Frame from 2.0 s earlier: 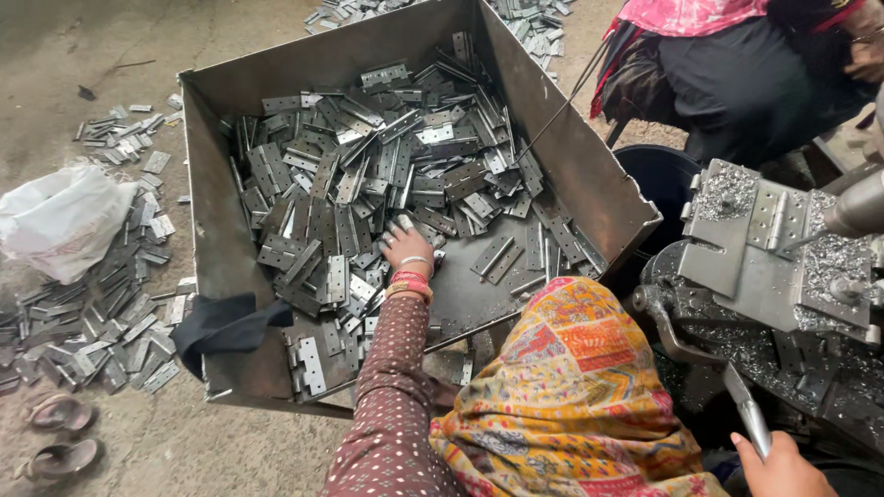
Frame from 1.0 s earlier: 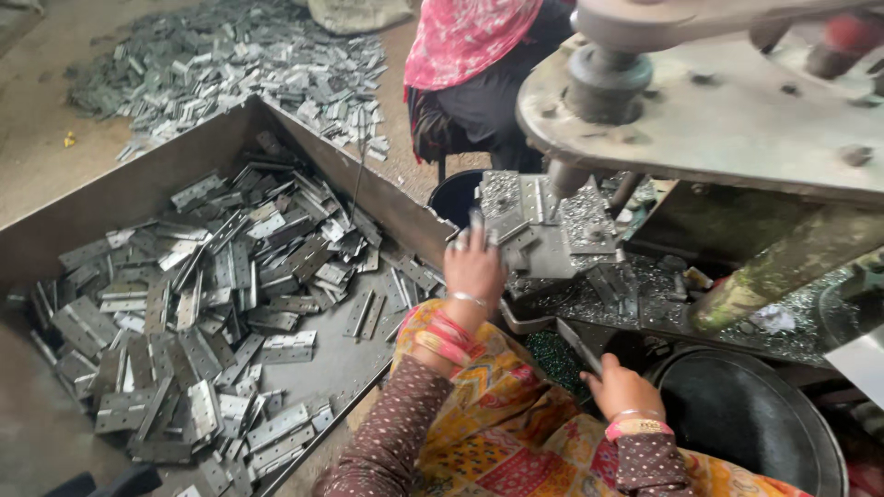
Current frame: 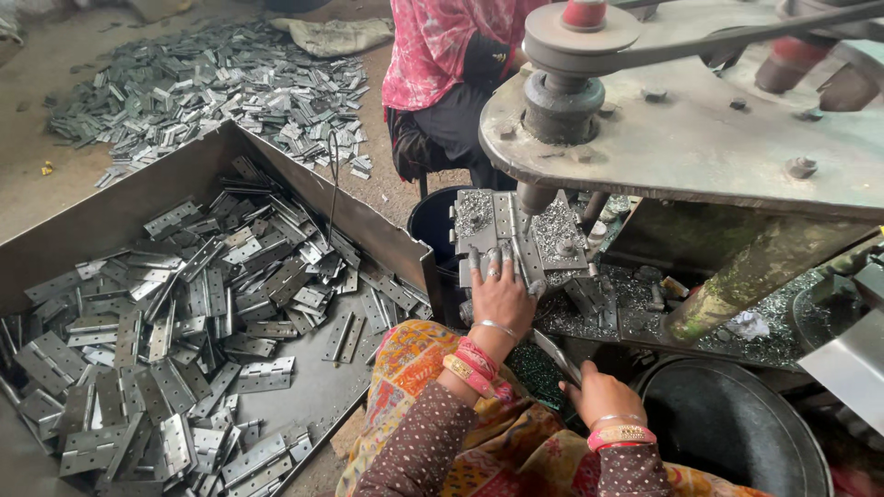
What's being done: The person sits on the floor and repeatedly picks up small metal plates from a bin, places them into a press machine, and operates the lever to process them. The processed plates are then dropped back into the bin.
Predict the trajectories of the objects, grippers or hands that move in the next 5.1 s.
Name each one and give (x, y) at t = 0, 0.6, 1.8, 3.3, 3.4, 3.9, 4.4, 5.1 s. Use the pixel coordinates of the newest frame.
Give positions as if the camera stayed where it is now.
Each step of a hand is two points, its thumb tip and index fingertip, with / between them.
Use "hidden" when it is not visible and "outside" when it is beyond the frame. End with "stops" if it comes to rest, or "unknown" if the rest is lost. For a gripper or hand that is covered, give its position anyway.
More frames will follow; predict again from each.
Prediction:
steel hinge plate: (508, 260) (517, 251) (516, 225) (509, 276) (521, 278) (490, 243) (510, 257) (511, 250)
left hand: (538, 284)/(514, 266) (530, 283)/(515, 275) (526, 249)/(514, 250) (525, 296)/(526, 284) (520, 292)/(518, 276) (500, 264)/(496, 246) (528, 294)/(513, 283) (523, 281)/(515, 274)
right hand: (562, 383)/(588, 380) (561, 388)/(584, 395) (563, 388)/(589, 390) (564, 373)/(586, 367) (564, 374)/(585, 369) (562, 375)/(585, 368) (564, 377)/(587, 373) (558, 389)/(579, 397)

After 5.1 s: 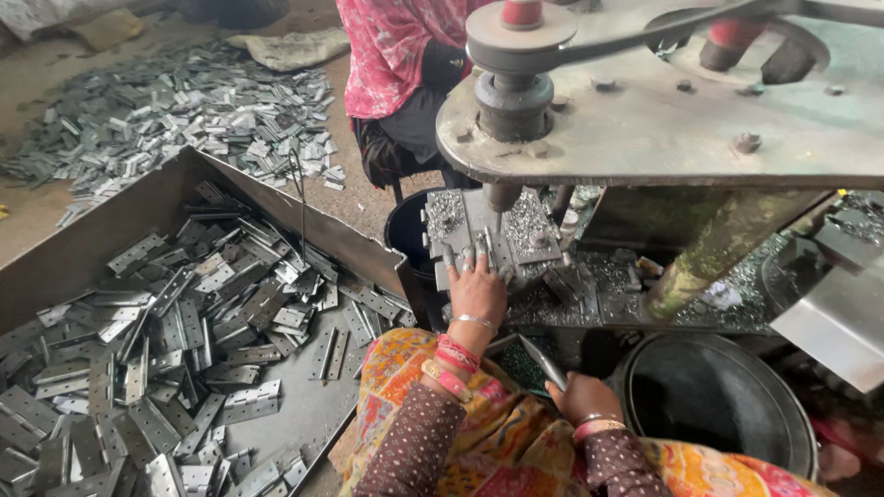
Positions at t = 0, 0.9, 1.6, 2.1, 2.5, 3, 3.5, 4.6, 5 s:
metal press lever: (535, 353) (535, 342) (532, 340) (535, 339) (538, 344) (531, 353) (541, 336) (542, 338) (533, 342)
steel hinge plate: (489, 250) (487, 233) (480, 221) (479, 219) (481, 212) stops
steel hinge plate: (251, 402) (251, 402) (251, 402) (251, 402) (251, 402) (251, 402) (251, 402) (316, 403) (379, 317)
left hand: (501, 281)/(493, 274) (503, 255)/(494, 255) (496, 256)/(489, 259) (497, 248)/(490, 254) (496, 246)/(490, 249) (489, 249)/(482, 255) (331, 332)/(322, 323) (315, 405)/(312, 378) (385, 324)/(395, 308)
right hand: (547, 382)/(568, 389) (549, 373)/(572, 373) (549, 377)/(576, 377) (550, 371)/(576, 373) (552, 377)/(577, 380) (545, 380)/(566, 383) (561, 375)/(586, 377) (563, 376)/(588, 377) (555, 382)/(578, 381)

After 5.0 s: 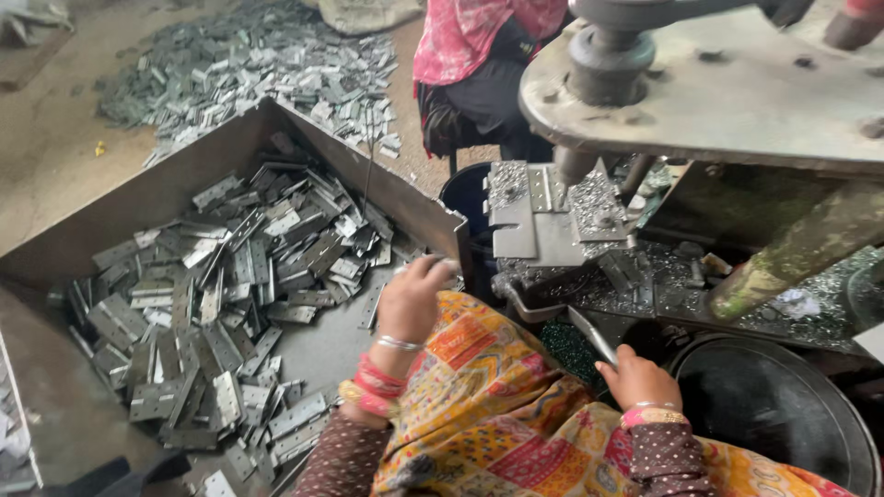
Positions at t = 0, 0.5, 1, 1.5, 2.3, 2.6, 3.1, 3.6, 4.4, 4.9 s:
metal press lever: (580, 322) (579, 322) (577, 317) (579, 339) (582, 336) (582, 336) (582, 322) (581, 320) (580, 310) (577, 311)
steel hinge plate: (439, 271) (553, 232) (546, 228) (546, 228) (546, 212) (545, 206) (545, 194) (546, 201) (524, 220) (539, 244)
left hand: (439, 282)/(450, 268) (557, 255)/(548, 228) (548, 257)/(541, 251) (548, 256)/(542, 249) (559, 240)/(552, 242) (556, 228)/(551, 234) (553, 229)/(542, 234) (560, 240)/(549, 245) (542, 250)/(536, 234) (561, 276)/(544, 241)
right hand: (599, 363)/(623, 365) (595, 358)/(619, 359) (594, 357)/(621, 359) (591, 370)/(613, 380) (594, 370)/(618, 374) (593, 373)/(617, 379) (598, 363)/(623, 367) (605, 343)/(626, 341) (611, 331)/(624, 324) (603, 331)/(618, 332)

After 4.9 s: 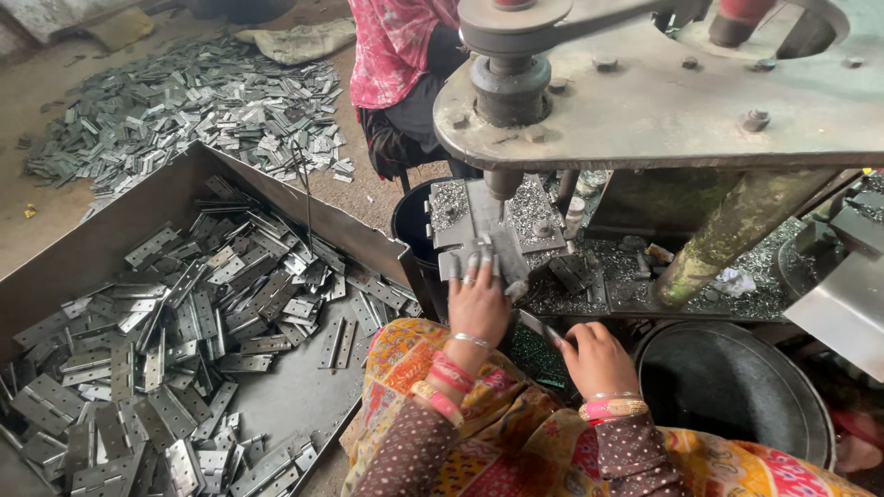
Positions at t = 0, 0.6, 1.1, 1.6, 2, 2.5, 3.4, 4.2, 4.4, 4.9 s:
metal press lever: (532, 323) (537, 339) (540, 347) (541, 344) (538, 329) (543, 336) (563, 332) stops
steel hinge plate: (490, 261) (491, 240) (489, 228) (487, 223) (488, 214) (480, 208) (491, 204) stops
steel hinge plate: hidden hidden hidden hidden hidden hidden (260, 286) (277, 344) (288, 342) (314, 368)
left hand: (512, 290)/(492, 259) (501, 271)/(493, 266) (503, 254)/(498, 257) (500, 246)/(496, 244) (495, 251)/(491, 253) (481, 268)/(481, 269) (318, 295)/(308, 280) (357, 364)/(336, 348) (353, 351)/(343, 350) (343, 355)/(337, 347)
right hand: (558, 339)/(572, 338) (556, 375)/(575, 375) (555, 378)/(573, 382) (557, 380)/(577, 375) (558, 363)/(580, 358) (561, 374)/(584, 371) (586, 374)/(612, 376) (580, 374)/(609, 378) stops

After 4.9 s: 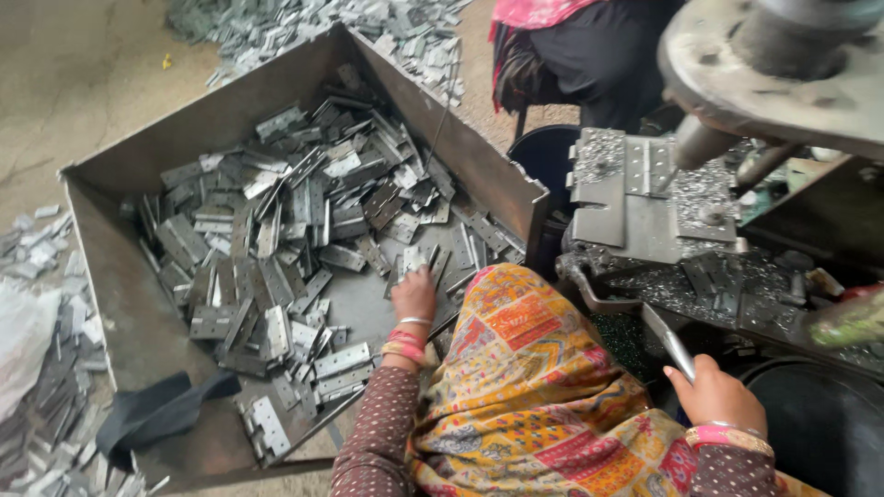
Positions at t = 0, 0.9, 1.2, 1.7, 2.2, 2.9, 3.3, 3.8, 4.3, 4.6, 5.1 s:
metal press lever: (656, 324) (646, 321) (644, 316) (645, 325) (646, 328) (633, 341) (643, 315) (647, 313) (646, 319) (671, 313) (671, 313)
steel hinge plate: (412, 276) (616, 227) (626, 213) (629, 208) (629, 202) (619, 203) (622, 183) (629, 175) (629, 170) (641, 254) (617, 218)
left hand: (420, 277)/(416, 268) (637, 269)/(623, 249) (648, 246)/(627, 229) (646, 244)/(628, 231) (652, 237)/(625, 224) (639, 231)/(632, 229) (640, 216)/(624, 217) (637, 217)/(622, 218) (645, 205)/(624, 210) (649, 289)/(641, 266) (625, 233)/(622, 214)
right hand: (668, 368)/(696, 379) (656, 363)/(684, 368) (662, 369)/(688, 367) (656, 365)/(679, 376) (649, 362)/(673, 374) (644, 375)/(665, 383) (654, 357)/(680, 364) (660, 357)/(687, 361) (654, 361)/(683, 362) (700, 309)/(731, 309) (743, 307)/(787, 306)

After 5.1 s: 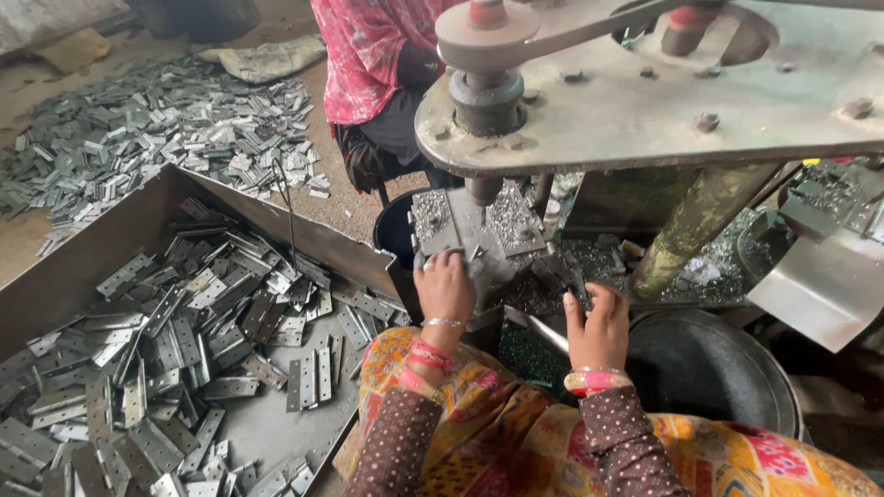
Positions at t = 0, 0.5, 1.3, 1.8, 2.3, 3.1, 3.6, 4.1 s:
metal press lever: (524, 320) (524, 320) (521, 346) (523, 345) (520, 332) (525, 345) stops
steel hinge plate: (467, 258) (463, 253) (469, 249) (468, 234) (463, 222) (460, 213) (465, 219) (465, 219)
steel hinge plate: (309, 380) (309, 380) (309, 380) (309, 380) (309, 380) (309, 380) (295, 374) (312, 314)
left hand: (468, 269)/(460, 255) (480, 263)/(443, 258) (480, 281)/(474, 277) (476, 259)/(471, 261) (480, 244)/(470, 250) (475, 256)/(479, 253) (328, 375)/(297, 361) (323, 342)/(319, 333)
right hand: (567, 298)/(593, 287) (560, 304)/(580, 297) (535, 381)/(556, 372) (535, 378)/(556, 380) (539, 364)/(561, 357) (542, 379)/(561, 375) (549, 374)/(572, 371) (552, 374)/(570, 369)

